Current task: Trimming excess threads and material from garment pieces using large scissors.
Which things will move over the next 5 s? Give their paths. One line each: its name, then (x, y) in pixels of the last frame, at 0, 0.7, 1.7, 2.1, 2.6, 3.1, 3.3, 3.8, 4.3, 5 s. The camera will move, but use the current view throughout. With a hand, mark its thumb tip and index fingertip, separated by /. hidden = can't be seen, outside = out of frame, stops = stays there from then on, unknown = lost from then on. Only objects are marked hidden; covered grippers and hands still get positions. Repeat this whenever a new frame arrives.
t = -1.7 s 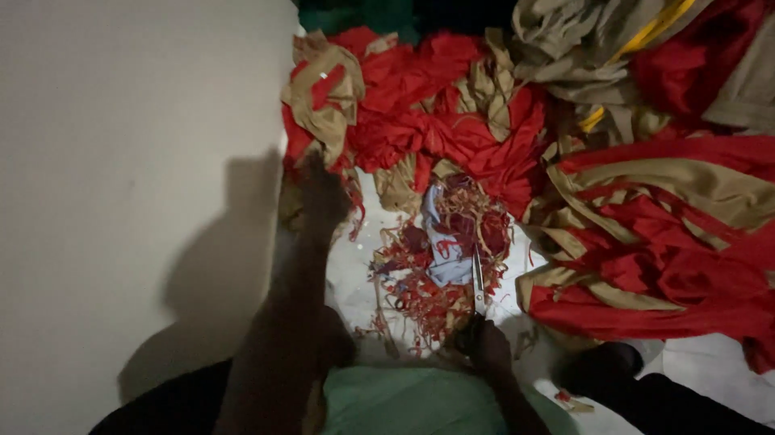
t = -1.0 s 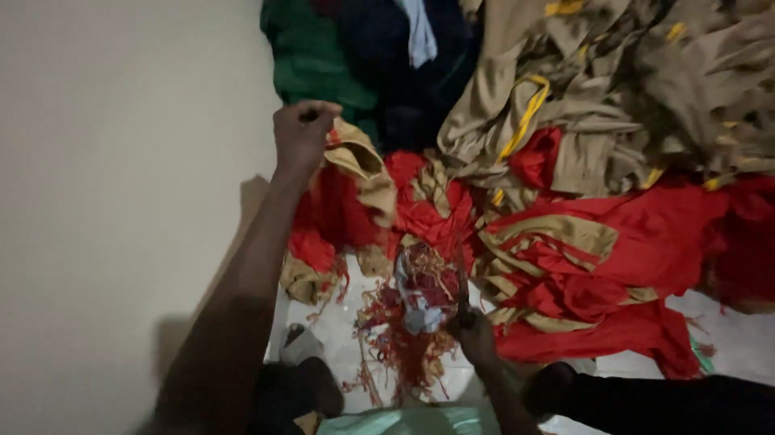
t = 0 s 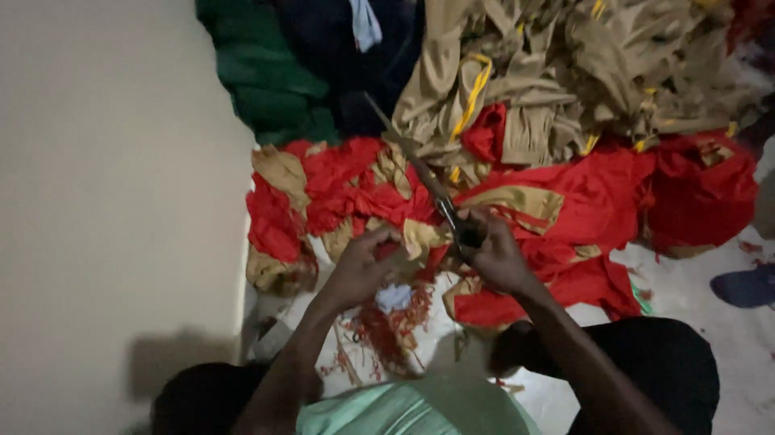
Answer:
large black-handled scissors: (429, 184) (443, 172) (451, 241) (452, 239) (452, 238) (443, 241) (442, 242) (452, 225) (440, 244) (438, 243)
red garment piece with tan collar: (424, 251) (446, 290) (396, 277) (399, 278) (392, 266) (397, 265) (398, 265) (399, 262) (384, 257) (388, 257)
left hand: (403, 254)/(403, 250) (434, 253)/(437, 246) (371, 224)/(372, 216) (375, 218)/(376, 216) (356, 214)/(340, 210) (369, 217)/(350, 211) (372, 214)/(350, 210) (375, 220)/(354, 206) (359, 208)/(337, 201) (366, 211)/(345, 201)
right hand: (454, 259)/(455, 227) (458, 237)/(462, 214) (497, 285)/(497, 262) (496, 283)/(500, 265) (494, 280)/(499, 263) (483, 273)/(490, 261) (486, 281)/(489, 262) (487, 273)/(496, 255) (476, 288)/(484, 268) (476, 294)/(481, 270)

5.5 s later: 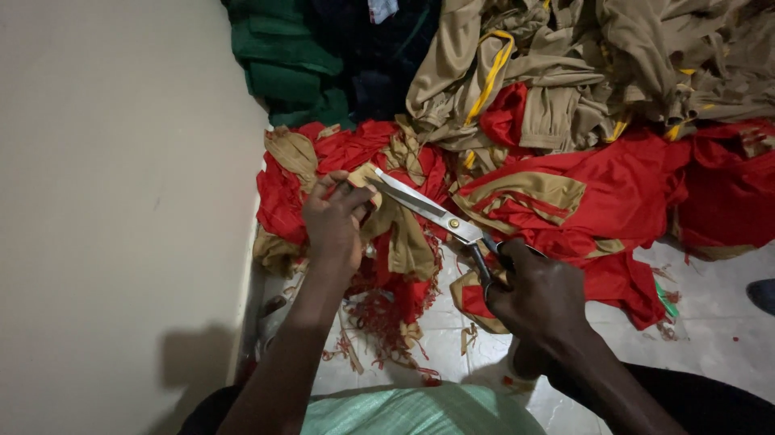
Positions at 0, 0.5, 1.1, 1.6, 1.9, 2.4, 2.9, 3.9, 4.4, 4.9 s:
large black-handled scissors: (453, 224) (454, 222) (469, 217) (468, 216) (469, 217) (480, 195) (484, 190) (460, 212) (425, 243) (443, 229)
red garment piece with tan collar: (397, 237) (401, 238) (399, 238) (392, 243) (393, 243) (422, 251) (455, 288) (437, 286) (391, 250) (403, 243)
left hand: (374, 187)/(348, 175) (377, 188)/(345, 175) (375, 189)/(342, 175) (384, 194)/(350, 176) (386, 197)/(349, 177) (438, 245)/(391, 158) (464, 236)/(451, 214) (440, 247)/(433, 245) (379, 201)/(381, 197) (382, 198)/(379, 185)
right hand: (493, 284)/(500, 258) (490, 278)/(503, 261) (494, 278)/(505, 260) (491, 272)/(506, 260) (495, 275)/(508, 259) (484, 256)/(499, 256) (482, 258)/(487, 244) (455, 282)/(465, 270) (445, 307)/(449, 296) (443, 286)/(469, 293)

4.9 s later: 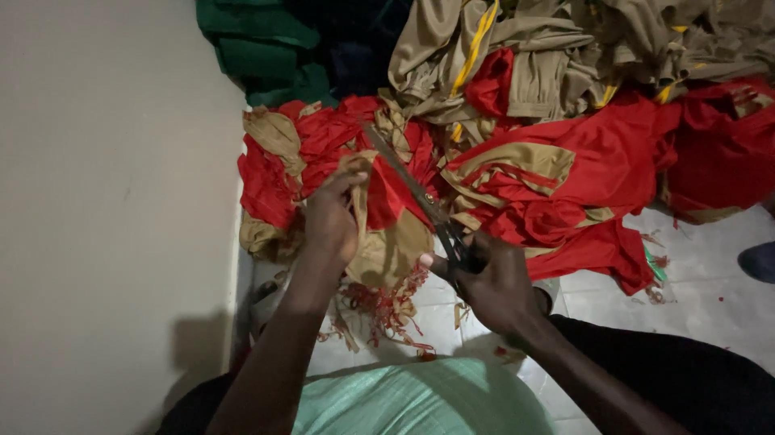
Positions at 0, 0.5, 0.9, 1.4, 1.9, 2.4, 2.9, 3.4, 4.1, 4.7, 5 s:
large black-handled scissors: (427, 204) (439, 196) (445, 191) (441, 206) (438, 199) (445, 201) (437, 204) (441, 205) (439, 205) (442, 203) (435, 203)
red garment piece with tan collar: (387, 220) (380, 231) (378, 229) (372, 229) (376, 226) (373, 236) (376, 227) (368, 224) (364, 218) (364, 219) (374, 223)
left hand: (363, 174)/(359, 161) (367, 186)/(365, 152) (374, 182)/(361, 165) (341, 162)/(336, 164) (341, 168)/(336, 169) (355, 184)/(355, 164) (359, 183)/(348, 153) (350, 183)/(332, 143) (351, 178)/(321, 153) (353, 174)/(324, 153) (358, 179)/(335, 155)
right hand: (429, 262)/(456, 269) (441, 258)/(468, 264) (455, 258)/(476, 251) (483, 266)/(492, 234) (465, 261)/(480, 240) (485, 264)/(494, 238) (472, 257)/(489, 241) (483, 257)/(499, 240) (481, 258)/(493, 241) (477, 264)/(492, 239) (461, 263)/(479, 242)

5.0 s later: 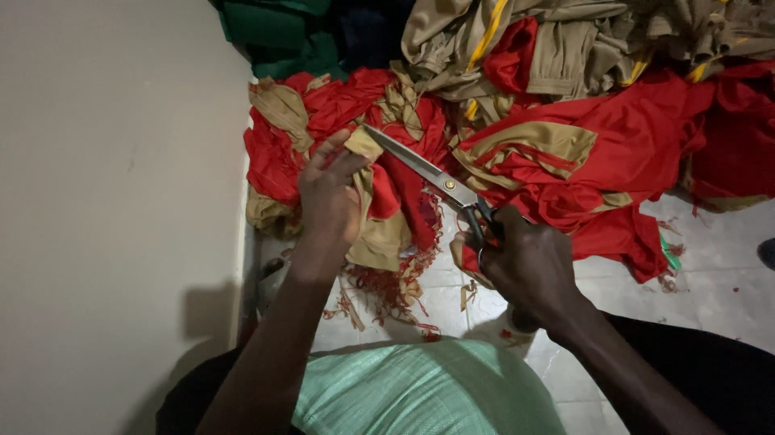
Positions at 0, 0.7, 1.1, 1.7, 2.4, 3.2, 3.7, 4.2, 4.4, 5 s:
large black-handled scissors: (449, 185) (463, 175) (439, 198) (474, 160) (508, 130) (508, 131) (505, 134) (510, 134) (499, 147) (482, 166)
red garment piece with tan collar: (385, 203) (378, 199) (365, 190) (402, 206) (468, 266) (461, 253) (460, 247) (454, 235) (434, 234) (405, 228)
left hand: (370, 156)/(347, 130) (357, 152)/(336, 125) (328, 142)/(306, 120) (425, 191)/(381, 115) (437, 224)/(443, 195) (428, 188)/(427, 198) (429, 201)/(416, 224) (425, 193)/(425, 175) (425, 188)/(434, 147) (383, 149)/(378, 134)
right hand: (474, 248)/(494, 227) (483, 242)/(497, 229) (451, 261)/(478, 253) (465, 230)/(495, 226) (505, 217)/(514, 207) (503, 205)/(517, 203) (502, 212)/(518, 204) (517, 217)/(531, 199) (517, 222)/(535, 200) (516, 242)/(528, 207)

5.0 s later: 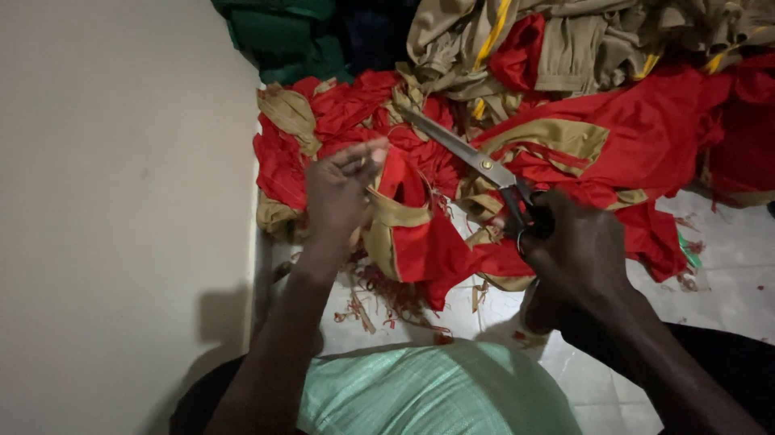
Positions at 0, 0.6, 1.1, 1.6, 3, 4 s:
large black-handled scissors: (486, 164) (465, 188) (465, 186) (473, 175) (508, 108) (465, 181)
red garment piece with tan collar: (409, 230) (390, 207) (392, 203) (393, 205) (450, 226) (382, 217)
left hand: (385, 151)/(380, 137) (348, 142)/(337, 111) (355, 148)/(340, 109) (370, 151)/(352, 105) (455, 197)/(449, 176) (348, 140)/(351, 132)
right hand: (523, 241)/(535, 205) (505, 242)/(526, 214) (507, 236)/(521, 217) (512, 245)/(524, 217) (494, 177)/(525, 171) (515, 230)/(527, 200)

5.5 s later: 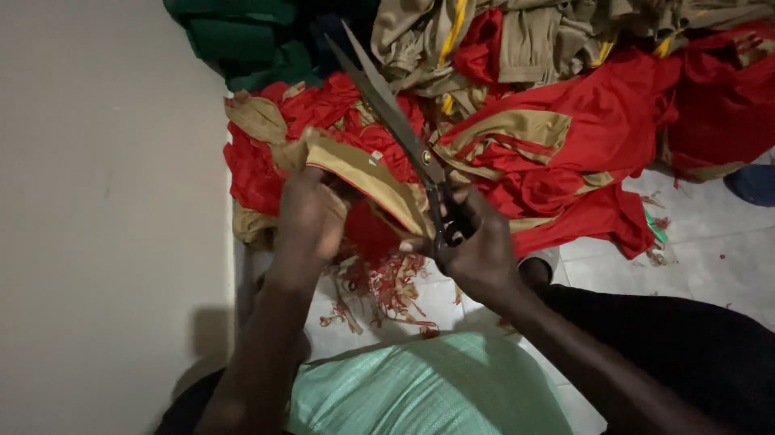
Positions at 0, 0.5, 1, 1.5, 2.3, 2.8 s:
large black-handled scissors: (425, 157) (477, 130) (531, 93) (444, 145) (515, 106) (437, 145)
red garment piece with tan collar: (369, 199) (410, 226) (445, 241) (381, 205) (479, 249) (413, 248)
left hand: (313, 163)/(320, 156) (409, 189)/(392, 155) (430, 221)/(438, 188) (326, 181)/(346, 162) (471, 263)/(449, 228) (399, 187)/(402, 180)
right hand: (403, 242)/(441, 208) (437, 205)/(463, 188) (488, 171)/(504, 163) (439, 205)/(451, 198) (476, 163)/(493, 163) (443, 214)/(447, 197)

